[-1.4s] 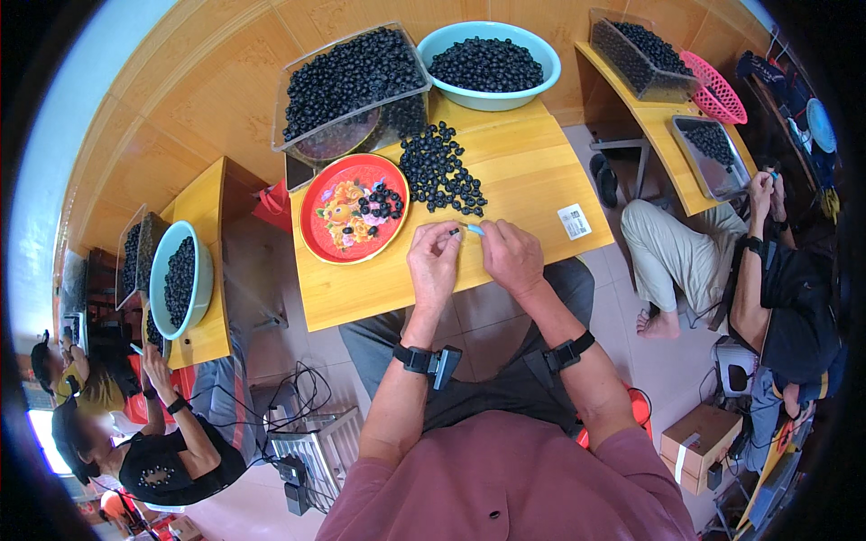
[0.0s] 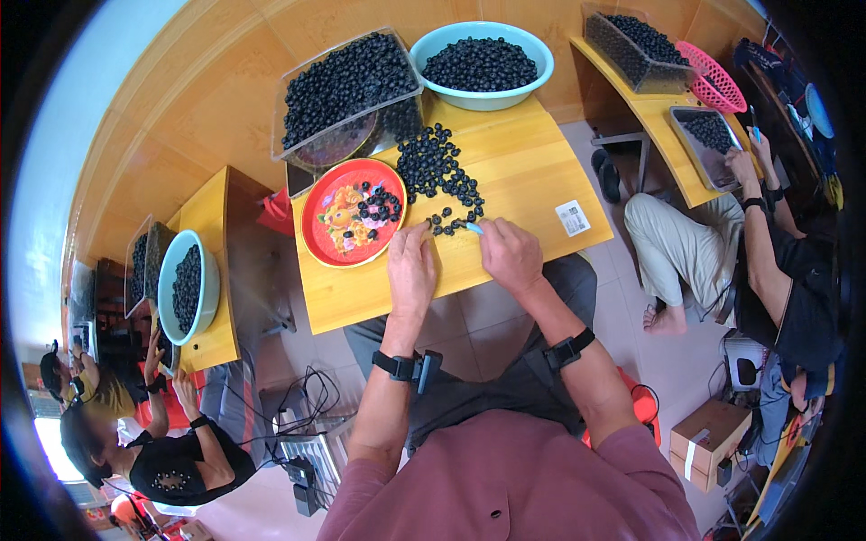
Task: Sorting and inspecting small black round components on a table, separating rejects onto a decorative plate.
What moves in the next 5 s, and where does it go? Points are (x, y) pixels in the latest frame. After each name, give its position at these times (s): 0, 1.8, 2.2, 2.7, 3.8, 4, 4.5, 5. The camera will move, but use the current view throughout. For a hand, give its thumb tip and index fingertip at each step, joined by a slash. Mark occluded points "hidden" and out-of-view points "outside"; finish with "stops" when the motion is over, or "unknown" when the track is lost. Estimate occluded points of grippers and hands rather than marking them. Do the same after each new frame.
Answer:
small black round component: (428, 225) (451, 240) (446, 235) hidden hidden hidden hidden hidden
left hand: (426, 244)/(426, 223) (455, 245)/(444, 228) (453, 241)/(440, 229) (422, 233)/(417, 225) (456, 236)/(447, 228) (457, 239)/(448, 228) (456, 241)/(446, 223) (452, 242)/(441, 226)

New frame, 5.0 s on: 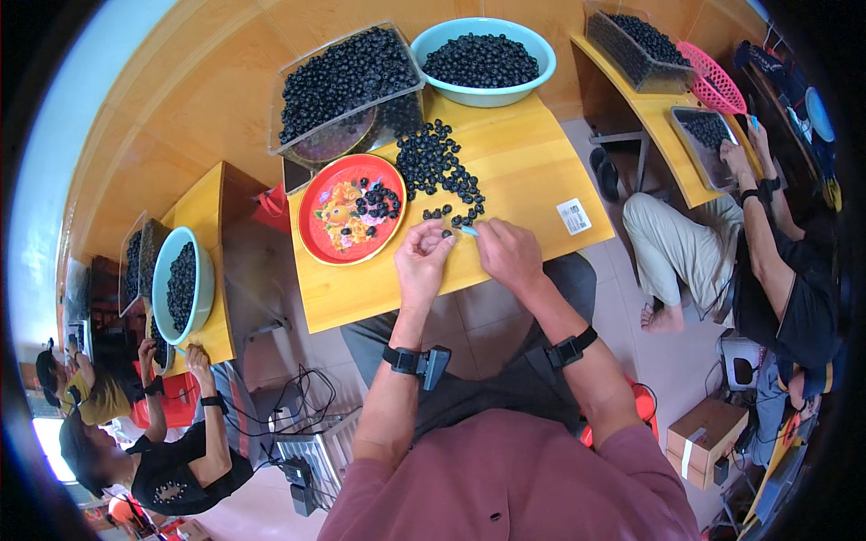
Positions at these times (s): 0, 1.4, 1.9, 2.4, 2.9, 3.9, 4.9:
small black round component: hidden (432, 229) (430, 233) (448, 234) (452, 232) (448, 237) hidden
left hand: (452, 239)/(441, 223) (434, 232)/(433, 217) (434, 237)/(431, 225) (452, 236)/(445, 230) (454, 238)/(445, 224) (450, 242)/(437, 224) (441, 219)/(430, 211)

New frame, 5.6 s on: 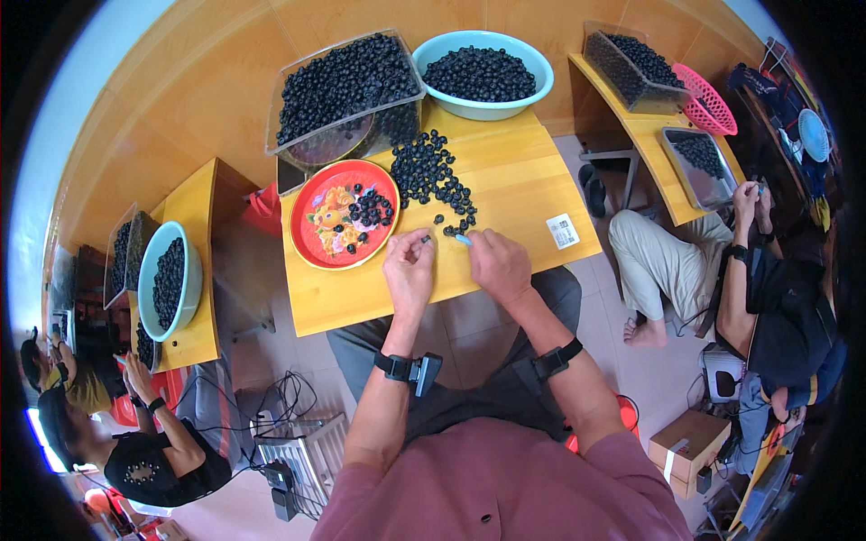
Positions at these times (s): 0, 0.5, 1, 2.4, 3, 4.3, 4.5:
small black round component: (425, 239) (442, 243) (445, 244) hidden hidden hidden hidden
small black round component: (438, 219) (438, 219) (438, 219) (438, 219) (438, 219) (439, 244) (437, 245)
left hand: (430, 243)/(425, 232) (444, 249)/(437, 230) (445, 250)/(440, 230) (440, 194)/(438, 188) (387, 226)/(384, 217) (445, 245)/(441, 238) (443, 246)/(440, 239)
right hand: (474, 245)/(475, 242) (470, 249)/(471, 245) (468, 249)/(468, 243) (470, 193)/(469, 185) (478, 235)/(477, 226) (478, 240)/(479, 234) (477, 241)/(478, 237)

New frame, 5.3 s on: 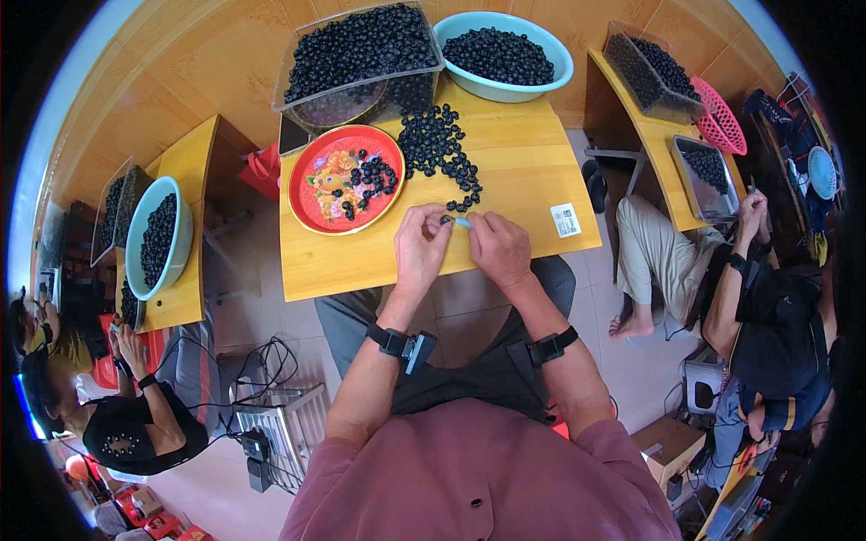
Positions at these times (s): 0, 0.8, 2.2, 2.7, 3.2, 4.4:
small black round component: (445, 219) (446, 220) (378, 193) hidden hidden hidden
left hand: (447, 223)/(441, 210) (448, 226)/(440, 209) (384, 200)/(379, 192) (439, 220)/(435, 208) (446, 224)/(437, 205) (392, 202)/(387, 192)

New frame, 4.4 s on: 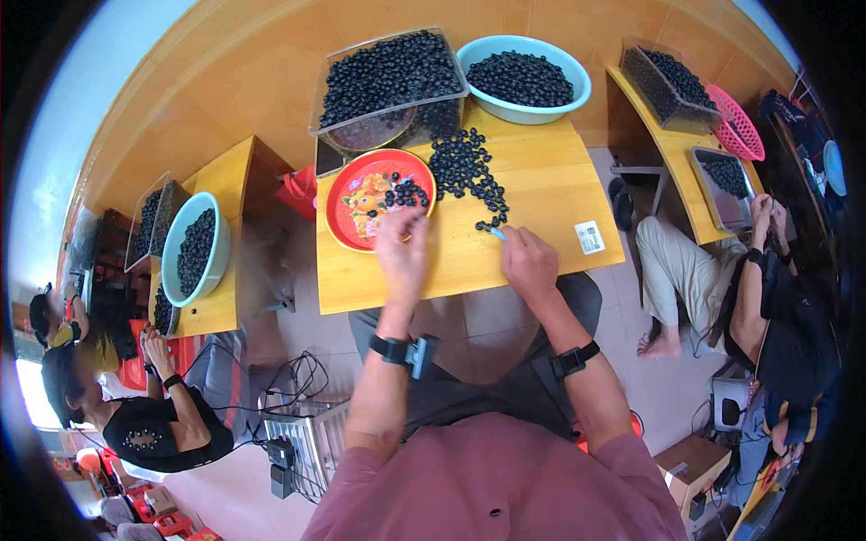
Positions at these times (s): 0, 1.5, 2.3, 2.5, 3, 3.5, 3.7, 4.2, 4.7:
left hand: (420, 223)/(416, 213) (475, 244)/(467, 226) (473, 245)/(463, 242) (473, 246)/(460, 250) (453, 237)/(450, 227) (471, 228)/(467, 213) (480, 233)/(474, 221) (472, 237)/(469, 227) (476, 240)/(467, 223)

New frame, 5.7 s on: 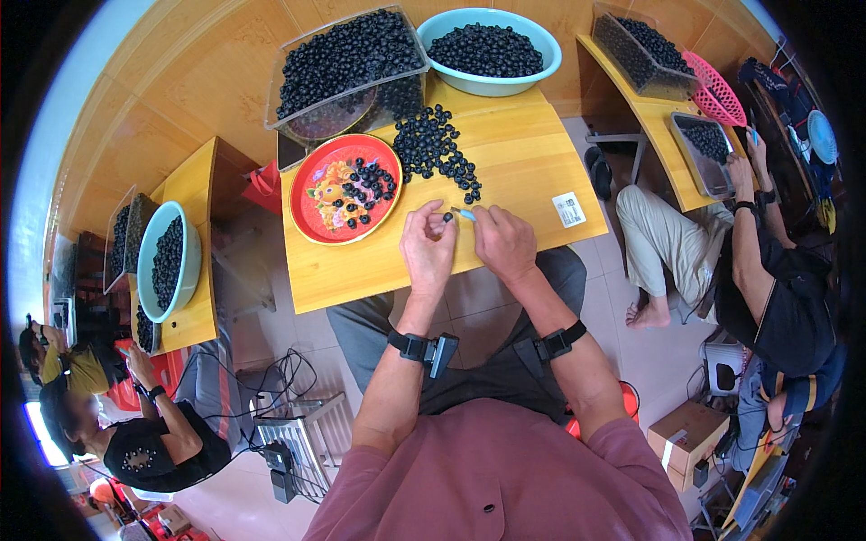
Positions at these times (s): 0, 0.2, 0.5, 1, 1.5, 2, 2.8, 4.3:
small light-blue hand tool: (467, 215) (470, 212) (471, 211) (473, 212) (465, 220) (465, 221) (470, 211) (455, 165)
small black round component: (447, 216) (437, 218) (401, 212) hidden hidden hidden hidden hidden
pile of black round components: (432, 145) (432, 145) (432, 145) (432, 145) (432, 145) (432, 145) (432, 145) (430, 174)
left hand: (451, 221)/(437, 204) (440, 223)/(435, 210) (407, 217)/(403, 209) (448, 219)/(443, 208) (451, 221)/(440, 208) (453, 222)/(441, 208) (379, 201)/(367, 187) (439, 237)/(433, 236)
right hand: (477, 220)/(479, 217) (480, 218)/(482, 215) (483, 215)/(485, 213) (482, 217)/(484, 214) (476, 224)/(478, 219) (474, 223)/(476, 218) (482, 217)/(483, 215) (455, 178)/(449, 169)

